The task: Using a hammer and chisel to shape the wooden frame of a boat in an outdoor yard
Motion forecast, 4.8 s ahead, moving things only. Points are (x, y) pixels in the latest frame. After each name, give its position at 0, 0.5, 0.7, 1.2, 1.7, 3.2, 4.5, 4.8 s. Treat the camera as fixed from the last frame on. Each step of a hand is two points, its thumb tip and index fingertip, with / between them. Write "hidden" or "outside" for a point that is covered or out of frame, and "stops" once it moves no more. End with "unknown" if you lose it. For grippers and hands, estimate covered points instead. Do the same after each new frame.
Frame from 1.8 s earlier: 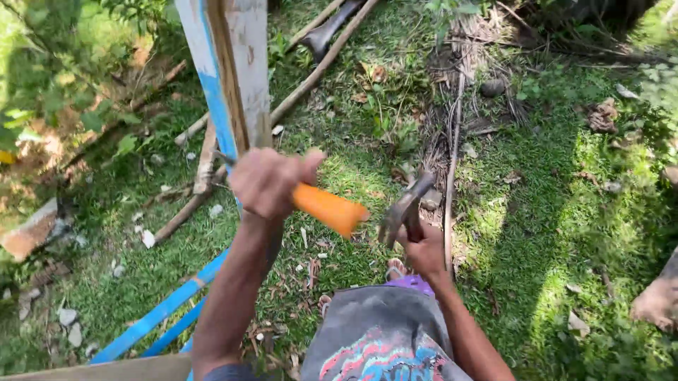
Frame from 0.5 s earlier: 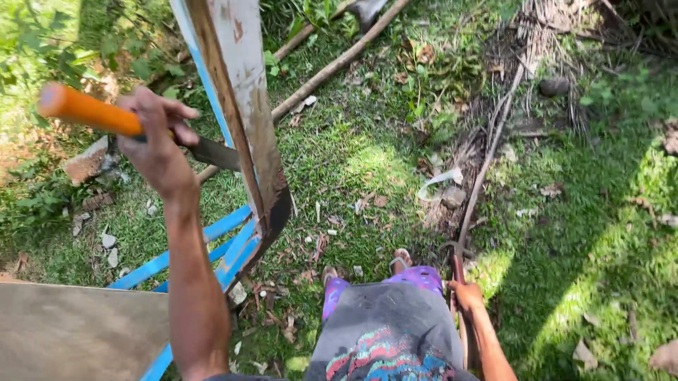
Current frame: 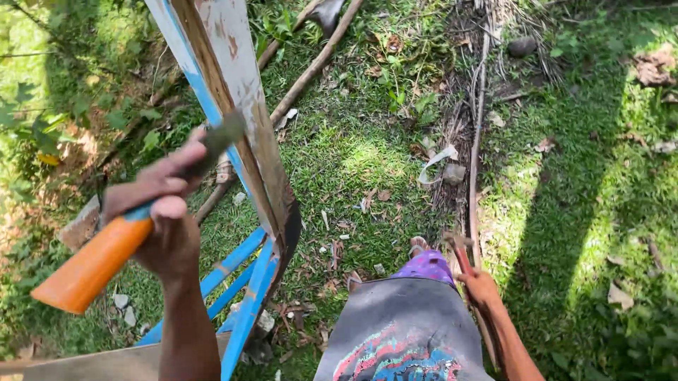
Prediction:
orange-handled chisel: (143, 210) (144, 163) (143, 165) (150, 160) (162, 147) (135, 145) (158, 157) (157, 155)
claw hammer with wooden handle: (471, 284) (331, 253) (265, 352) (267, 343) (224, 288) (211, 269) (251, 315) (274, 338)
left hand: (174, 207)/(165, 189) (162, 145)/(154, 147) (160, 143)/(153, 147) (159, 130)/(155, 135) (174, 114)/(182, 121) (153, 113)/(147, 119) (175, 96)/(167, 110) (176, 93)/(167, 107)
right hand: (456, 273)/(458, 279) (343, 285)/(329, 250) (234, 362)/(220, 359) (203, 367)/(243, 317) (220, 293)/(166, 297) (208, 296)/(154, 299) (244, 313)/(234, 298) (213, 348)/(225, 320)

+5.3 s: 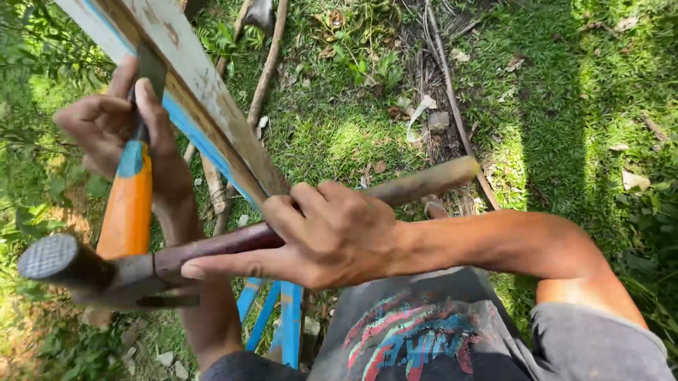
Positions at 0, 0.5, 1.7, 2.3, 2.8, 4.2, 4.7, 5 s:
orange-handled chisel: (135, 157) (117, 161) (113, 186) (162, 198) (163, 193) (147, 207) (136, 211) (155, 205)
claw hammer with wooden handle: (254, 239) (280, 300) (340, 304) (332, 308) (275, 298) (276, 335) (286, 323) (290, 326)
left hand: (135, 87)/(125, 109) (116, 88)/(106, 113) (133, 87)/(128, 96) (159, 134)/(158, 151) (159, 126)/(164, 145) (155, 141)/(151, 156) (154, 141)/(149, 157) (165, 139)/(161, 154)
right hand: (249, 253)/(202, 275) (274, 314)/(230, 343) (326, 334)/(323, 282) (312, 329)/(303, 291) (274, 281)/(279, 266) (264, 344)/(273, 296) (272, 335)/(281, 286) (277, 335)/(279, 287)

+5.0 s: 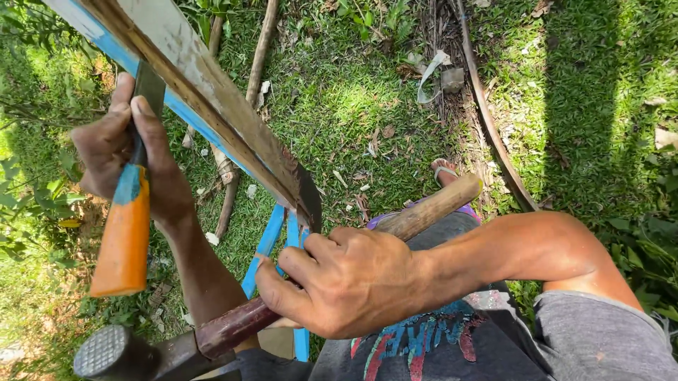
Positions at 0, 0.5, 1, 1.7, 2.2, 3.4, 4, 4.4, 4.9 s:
orange-handled chisel: (131, 180) (156, 185) (148, 195) (150, 175) (144, 166) (131, 167) (178, 167) (132, 160) (134, 160)
claw hammer with wooden handle: (275, 305) (306, 299) (302, 297) (260, 265) (290, 284) (280, 271) (298, 284) (314, 283) (309, 260)
left hand: (134, 107)/(132, 125) (146, 116)/(149, 130) (139, 122)/(143, 139) (138, 102)/(144, 118) (141, 93)/(145, 109) (126, 91)/(126, 108) (165, 91)/(159, 89) (127, 81)/(129, 106) (124, 78)/(126, 92)
right hand: (262, 314)/(264, 266) (265, 292)/(259, 278) (270, 301)/(282, 278) (259, 249)/(268, 235) (250, 287)/(263, 269) (241, 275)/(253, 263) (260, 293)/(272, 276) (257, 320)/(275, 278) (256, 261)/(267, 273)

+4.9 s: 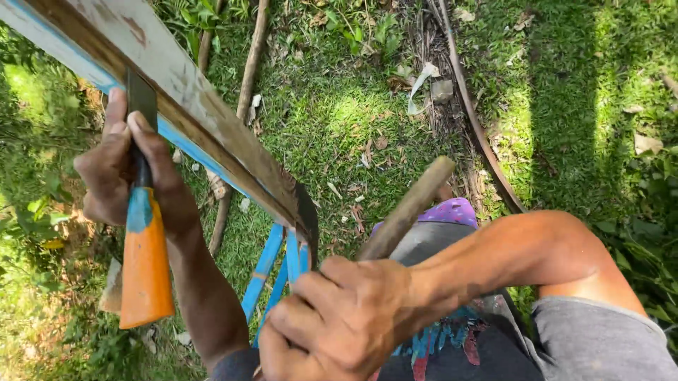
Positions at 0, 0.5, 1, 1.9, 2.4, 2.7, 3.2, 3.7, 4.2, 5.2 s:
orange-handled chisel: (142, 201) (203, 227) (144, 199) (146, 245) (173, 225) (184, 210) (295, 226) (379, 161) (346, 110) (278, 47)
claw hammer with wooden handle: (328, 302) (312, 319) (331, 320) (318, 311) (358, 298) (303, 286) (388, 197) (462, 118) (474, 98) (403, 67)
left hand: (131, 119)/(133, 133) (213, 155)/(216, 146) (130, 126)/(133, 140) (153, 166)/(144, 176) (169, 154)/(165, 164) (173, 140)/(170, 146) (277, 177)/(280, 174) (373, 145)/(377, 126) (379, 94)/(377, 91) (309, 29)/(294, 30)
right hand: (277, 306)/(288, 317) (297, 336)/(315, 289) (283, 352)/(277, 346) (296, 324)/(297, 291) (293, 359)/(294, 322) (283, 283)/(292, 251) (376, 219)/(397, 207) (442, 149)/(412, 131) (453, 107)/(446, 111) (389, 89)/(391, 98)

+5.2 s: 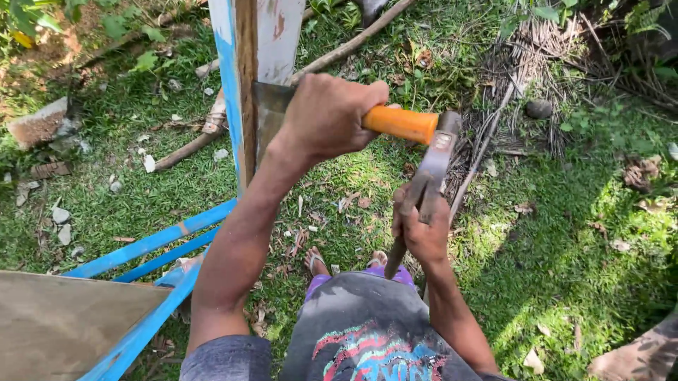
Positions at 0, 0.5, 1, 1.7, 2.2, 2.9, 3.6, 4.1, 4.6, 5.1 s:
orange-handled chisel: (350, 113) (351, 94) (358, 132) (352, 106) (347, 117) (333, 152) (341, 117) (315, 205) (308, 315) (230, 226)
claw hammer with wooden handle: (418, 196) (415, 228) (472, 267) (471, 264) (460, 215) (428, 221) (413, 205) (459, 257) (424, 301) (392, 198)
left hand: (380, 121)/(370, 114) (401, 76)/(386, 69) (388, 122)/(378, 119) (409, 102)/(395, 103) (388, 112)/(391, 110) (372, 155)/(358, 158) (379, 116)/(368, 123) (339, 198)/(325, 210) (323, 314)/(318, 320) (257, 217)/(245, 217)
right hand: (398, 202)/(394, 207) (396, 227)/(399, 233) (460, 259)/(461, 267) (449, 256)/(447, 263) (424, 210)/(409, 221) (403, 219)/(412, 227) (388, 196)/(387, 211) (437, 247)/(444, 256) (413, 306)/(416, 309) (381, 198)/(378, 206)

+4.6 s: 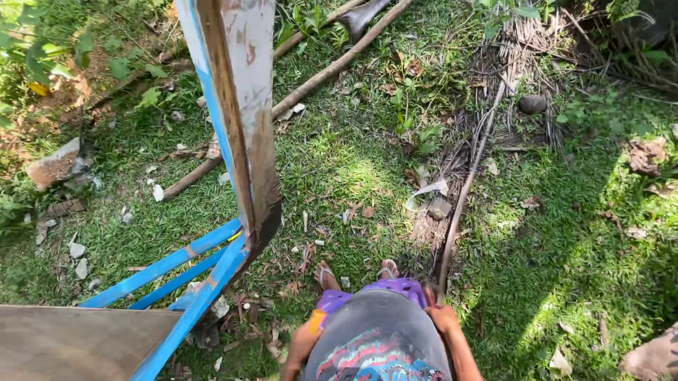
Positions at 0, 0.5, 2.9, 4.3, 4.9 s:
orange-handled chisel: (315, 322) (230, 234) (302, 277) (219, 228) (208, 225)
claw hammer with wooden handle: (432, 302) (384, 195) outside (304, 348) (285, 343)
left hand: (330, 319)/(325, 326) (256, 224)/(244, 225) (315, 276)/(313, 277) (240, 269)/(226, 251) (227, 253)/(214, 249)
right hand: (422, 307)/(426, 311) (373, 195)/(372, 204) (423, 363)/(421, 374) (288, 344)/(300, 369) (266, 337)/(280, 354)

